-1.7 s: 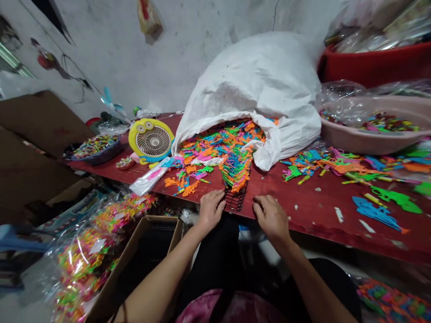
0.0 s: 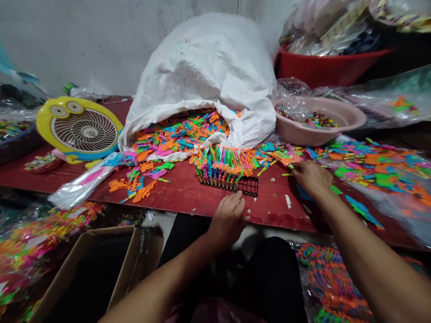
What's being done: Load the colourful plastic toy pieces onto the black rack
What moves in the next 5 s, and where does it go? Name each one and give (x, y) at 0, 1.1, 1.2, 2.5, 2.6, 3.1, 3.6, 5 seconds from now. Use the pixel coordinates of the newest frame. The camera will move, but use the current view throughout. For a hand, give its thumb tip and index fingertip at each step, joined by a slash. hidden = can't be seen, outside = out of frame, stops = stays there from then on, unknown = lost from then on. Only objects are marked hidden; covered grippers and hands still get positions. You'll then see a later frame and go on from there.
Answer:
black rack with toy pieces: (228, 179) (224, 177) (227, 179) (225, 179) (225, 178) (213, 172) (208, 173) (228, 180)
orange plastic toy gun: (288, 161) (252, 185) (275, 184) (245, 177) (247, 177) hidden hidden (213, 181)
left hand: (251, 218)/(246, 202) (242, 205)/(241, 204) (227, 197)/(225, 196) (199, 189)/(190, 174) (214, 186)/(213, 172) (255, 178)/(250, 176) (252, 178)/(249, 175) (226, 207)/(228, 196)
right hand: (293, 170)/(295, 169) (247, 198)/(248, 200) (253, 193)/(256, 201) (244, 192)/(245, 195) (244, 191)/(244, 194) (244, 191)/(243, 193) (244, 192)/(243, 194) (262, 203)/(253, 195)

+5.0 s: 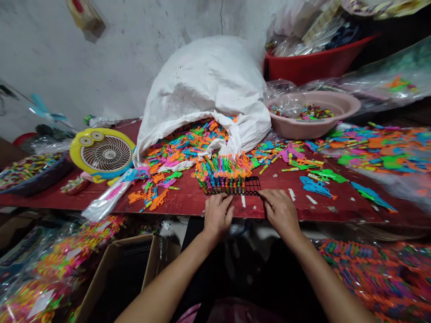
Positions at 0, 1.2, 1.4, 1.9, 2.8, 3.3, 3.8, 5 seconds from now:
black rack with toy pieces: (230, 181) (212, 183) (212, 184) (209, 187) stops
left hand: (232, 207)/(233, 197) (207, 200)/(208, 196) (207, 201)/(208, 197) (205, 205)/(203, 198) (199, 201)/(202, 194) (192, 205)/(198, 203) (194, 207)/(200, 201) (192, 216)/(201, 208)
right hand: (265, 199)/(256, 193) (246, 202)/(239, 194) (243, 202)/(237, 195) (234, 214)/(228, 207) (230, 204)/(220, 200) stops

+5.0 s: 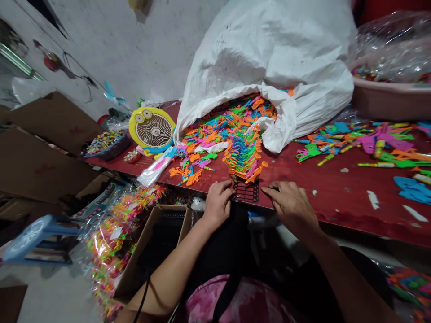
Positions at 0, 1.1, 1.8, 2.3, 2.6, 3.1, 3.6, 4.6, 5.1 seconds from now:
black rack with toy pieces: (245, 171) (244, 171) (244, 169) (247, 170) (247, 169) (251, 170) (264, 166) (263, 162) (271, 165)
orange plastic toy gun: (256, 172) (256, 172) (256, 172) (256, 172) (256, 172) (256, 172) (296, 167) (292, 165) (352, 169)
left hand: (227, 199)/(237, 193) (241, 197)/(253, 190) (243, 197)/(253, 190) (243, 200)/(252, 190) (239, 197)/(244, 189) (247, 195)/(246, 188) (277, 207)/(279, 198) (266, 192)/(268, 192) (280, 187)/(273, 186)
right hand: (272, 195)/(262, 189) (272, 196)/(263, 190) (273, 196)/(263, 189) (269, 188)/(264, 182) (262, 182)/(261, 179) (269, 197)/(265, 187) (280, 193)/(281, 187) (268, 180)/(272, 185) (319, 185)/(323, 194)

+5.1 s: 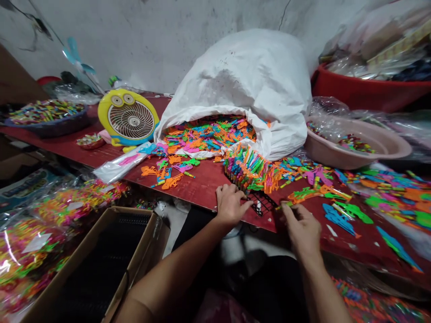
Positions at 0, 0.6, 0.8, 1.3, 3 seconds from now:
black rack with toy pieces: (248, 181) (235, 181) (226, 181) stops
orange plastic toy gun: (305, 195) (303, 185) (303, 190) stops
orange plastic toy gun: hidden (249, 182) (249, 182) (229, 183) (264, 183)
left hand: (253, 201)/(246, 200) (225, 195)/(222, 183) (212, 191)/(213, 179) (222, 193)/(215, 179) (217, 185)/(214, 184)
right hand: (283, 204)/(283, 212) (295, 195)/(298, 194) (263, 197)/(261, 194) (230, 188)/(230, 187) (260, 192)/(263, 193)

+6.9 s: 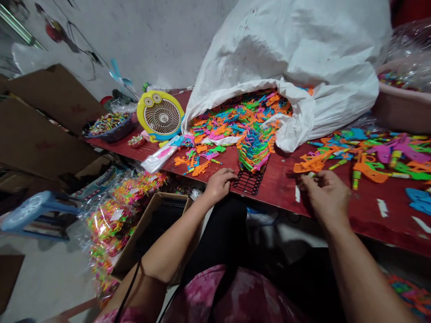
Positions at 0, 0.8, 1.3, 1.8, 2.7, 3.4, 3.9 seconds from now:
left hand: (226, 182)/(239, 180) (226, 186)/(237, 182) (225, 187)/(237, 185) (237, 194)/(247, 190) (245, 196)/(255, 191) (248, 193)/(257, 187) (249, 193)/(258, 183)

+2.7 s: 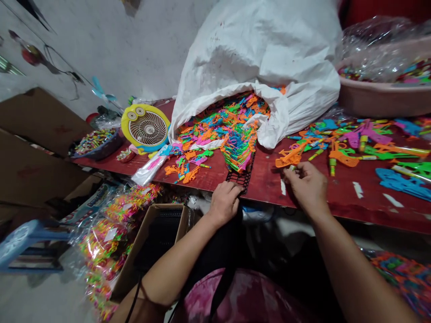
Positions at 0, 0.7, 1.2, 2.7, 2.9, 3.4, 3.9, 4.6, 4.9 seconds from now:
black rack with toy pieces: (239, 162) (240, 162) (239, 162) (240, 163) (240, 162) (242, 160) (245, 160) (242, 157) (239, 151)
orange plastic toy gun: (290, 159) (290, 158) (289, 156) (297, 172) (289, 176) (272, 169) (265, 171) (256, 172) (259, 171)
left hand: (236, 196)/(244, 190) (238, 193)/(246, 186) (239, 192)/(246, 181) (249, 195)/(248, 183) (247, 195)/(249, 184) (248, 197)/(250, 188) (248, 197)/(249, 188) (247, 193)/(246, 187) (247, 172)/(244, 173)
right hand: (284, 169)/(289, 171) (285, 169)/(290, 172) (285, 170)/(289, 172) (283, 176)/(282, 169) (278, 181)/(276, 177) (256, 175)/(259, 173) unknown

